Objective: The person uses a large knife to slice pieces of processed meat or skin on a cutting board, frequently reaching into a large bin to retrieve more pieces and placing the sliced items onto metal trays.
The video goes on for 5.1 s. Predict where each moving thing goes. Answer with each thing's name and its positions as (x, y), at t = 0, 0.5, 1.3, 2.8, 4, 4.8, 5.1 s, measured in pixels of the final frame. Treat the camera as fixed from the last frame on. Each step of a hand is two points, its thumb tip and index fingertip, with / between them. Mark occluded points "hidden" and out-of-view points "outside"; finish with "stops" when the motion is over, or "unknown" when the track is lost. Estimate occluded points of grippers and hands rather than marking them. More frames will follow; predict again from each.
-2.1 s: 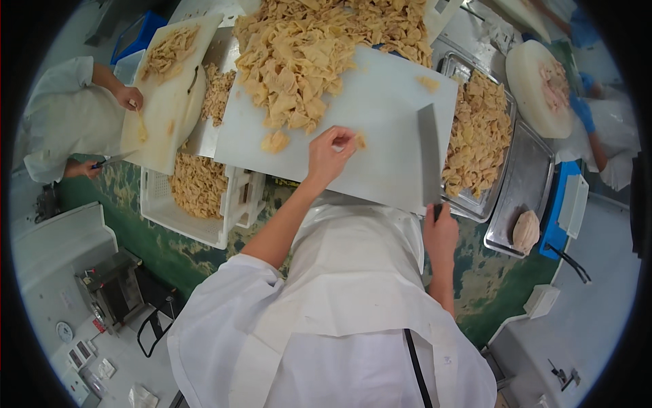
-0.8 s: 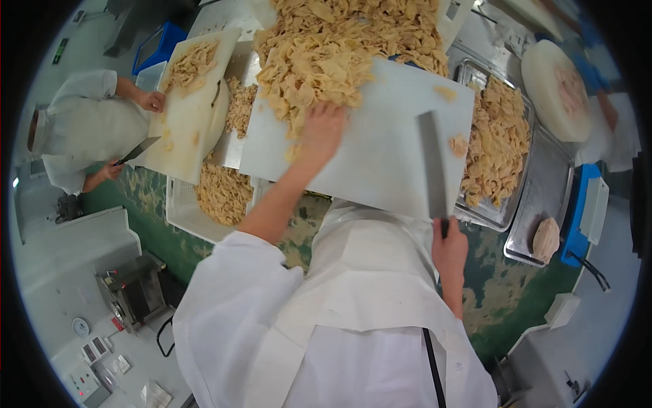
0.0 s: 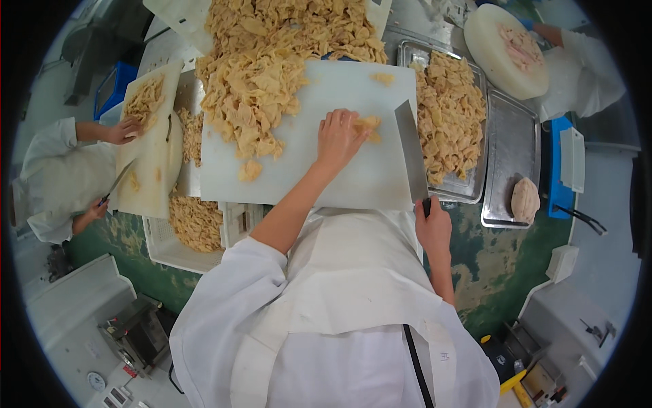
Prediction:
large steel cleaver with black handle: (413, 158) (406, 153) (386, 157) (412, 160) (401, 165) (375, 166) (363, 170)
long yellowish piece of meat skin: hidden hidden hidden (380, 109) (337, 151) (369, 135) (373, 136)
left hand: (365, 130)/(357, 119) (366, 122)/(364, 125) (338, 148)/(341, 140) (347, 98)/(351, 106) (330, 159)/(326, 156) (263, 120)/(262, 108) (288, 101)/(281, 94)
right hand: (419, 201)/(427, 207) (414, 196)/(423, 201) (405, 200)/(414, 204) (416, 200)/(424, 204) (410, 208)/(419, 211) (389, 210)/(399, 213) (385, 214)/(394, 215)

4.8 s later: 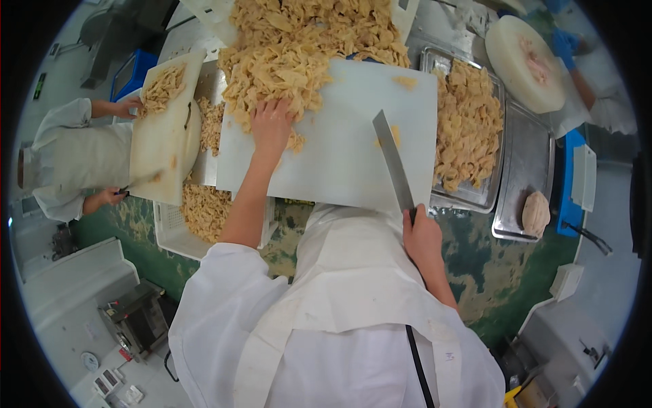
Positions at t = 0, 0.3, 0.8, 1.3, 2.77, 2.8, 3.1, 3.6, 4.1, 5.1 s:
large steel cleaver with black handle: (395, 167) (383, 171) (431, 164) (424, 163) (412, 145) (405, 144) (402, 159) (456, 160) (435, 162) (418, 170)
small yellowish piece of meat skin: hidden (309, 99) (396, 133) (384, 141) (384, 134) (384, 134) (406, 131) hidden hidden hidden
tan piece of meat skin: hidden hidden hidden hidden hidden hidden hidden (308, 76) (393, 138) (375, 143)
bright yellow piece of meat skin: hidden hidden hidden hidden hidden hidden hidden hidden (379, 125) (325, 99)
left hand: (288, 113)/(287, 102) (315, 96)/(309, 89) (393, 146)/(390, 129) (368, 151)/(370, 149) (364, 140)/(360, 130) (359, 138)/(354, 128) (307, 100)/(302, 94) (312, 69)/(304, 69) (369, 131)/(363, 119) (359, 151)/(358, 143)
right hand: (406, 212)/(415, 216) (401, 216)/(410, 217) (434, 208)/(442, 213) (443, 207)/(451, 212) (422, 200)/(431, 203) (417, 200)/(426, 202) (414, 209)/(424, 212) (451, 201)/(458, 206) (435, 206)/(441, 213) (422, 217)/(430, 222)

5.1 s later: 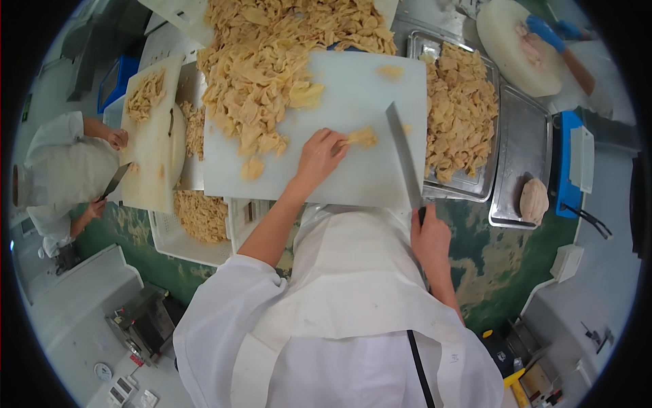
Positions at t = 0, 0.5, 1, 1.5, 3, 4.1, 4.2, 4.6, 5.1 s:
large steel cleaver with black handle: (406, 163) (405, 161) (443, 154) (424, 155) (390, 157) (425, 152) (426, 152) (405, 153) (395, 154)
bright yellow piece of meat skin: (305, 95) (305, 95) (352, 95) (399, 142) (381, 132) hidden hidden hidden hidden
tan strip of meat skin: hidden hidden hidden hidden hidden (380, 107) (384, 124) (378, 129) (374, 131)
left hand: (345, 146)/(342, 139) (349, 134)/(346, 127) (348, 97)/(344, 98) (393, 143)/(382, 130) (369, 136)/(368, 133) (373, 106)/(367, 98) (378, 130)/(373, 119) (364, 138)/(363, 131) (365, 134)/(366, 129)
right hand: (413, 212)/(421, 216) (414, 212)/(422, 215) (440, 196)/(446, 204) (426, 200)/(434, 207) (408, 204)/(417, 207) (431, 198)/(439, 201) (429, 197)/(436, 203) (416, 201)/(424, 204) (410, 202)/(419, 205)

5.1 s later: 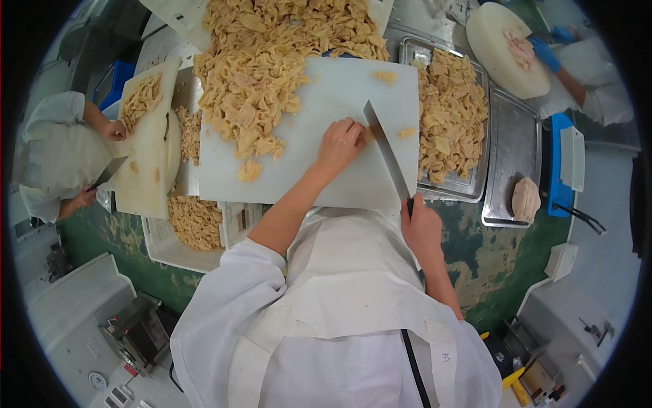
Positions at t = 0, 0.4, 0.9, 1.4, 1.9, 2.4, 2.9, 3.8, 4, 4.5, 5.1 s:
large steel cleaver with black handle: (389, 157) (386, 163) (384, 129) (432, 146) (409, 149) (380, 147) (394, 156) (382, 163) (355, 118) (364, 166) (344, 156)
tan strip of meat skin: (369, 135) (374, 134) (352, 137) hidden hidden hidden hidden hidden hidden hidden hidden
tan piece of meat skin: hidden hidden hidden (289, 95) (374, 128) (375, 128) (370, 131) (363, 131) (366, 129) (351, 142) (379, 128)
left hand: (360, 138)/(360, 133) (362, 138)/(361, 136) (321, 121)/(319, 112) (292, 95)/(286, 94) (362, 131)/(358, 123) (359, 134)/(360, 128) (357, 145)/(360, 139) (352, 141)/(351, 137) (354, 144)/(353, 138) (339, 149)/(338, 145) (254, 137)/(245, 129)
right hand: (405, 203)/(414, 206) (404, 210)/(413, 211) (396, 180)/(407, 184) (432, 190)/(439, 193) (415, 193)/(423, 198) (399, 193)/(408, 195) (407, 204)/(415, 207) (405, 204)/(413, 204) (381, 158)/(390, 158) (390, 210)/(401, 210) (373, 196)/(384, 197)

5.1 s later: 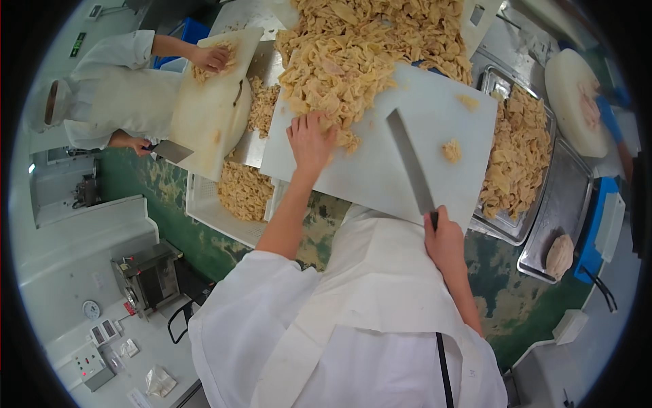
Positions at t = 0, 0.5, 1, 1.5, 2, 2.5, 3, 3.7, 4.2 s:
large steel cleaver with black handle: (413, 168) (483, 181) (469, 176) (439, 176) (431, 125) (405, 132) (426, 165) (479, 179) (479, 177)
curled yellowish piece of meat skin: hidden (436, 138) (431, 148) (425, 149) (420, 152) (420, 149) (440, 144) hidden hidden
left hand: (329, 127)/(322, 116) (436, 135)/(431, 127) (415, 152)/(423, 149) (410, 156)/(412, 151) (410, 158)/(410, 152) (406, 155)/(407, 152) (330, 109)/(324, 101) (436, 130)/(439, 120) (427, 154)/(429, 148)
right hand: (429, 214)/(439, 218) (478, 225)/(483, 232) (465, 222)/(472, 227) (451, 226)/(460, 228) (446, 174)/(457, 176) (424, 179)/(433, 180) (432, 211)/(441, 214) (470, 223)/(475, 227) (472, 221)/(479, 225)

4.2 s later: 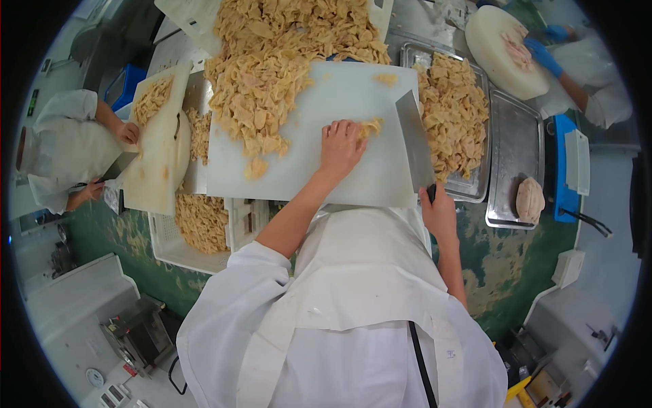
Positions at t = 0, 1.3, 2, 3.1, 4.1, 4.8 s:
large steel cleaver with black handle: (417, 146) (423, 148) (415, 147) (409, 148) (385, 155) (364, 141)
broad tan piece of meat skin: hidden (350, 107) (359, 127) (367, 132) (372, 132) (361, 138)
left hand: (359, 138)/(359, 132) (348, 108)/(343, 100) (340, 146)/(344, 130) (362, 133)/(353, 132) (364, 137)/(362, 135) (350, 143)/(349, 140)
right hand: (422, 190)/(431, 192) (428, 192)/(436, 195) (420, 192)/(429, 191) (417, 195)/(426, 197) (408, 200)/(416, 201) (388, 187)/(399, 184)

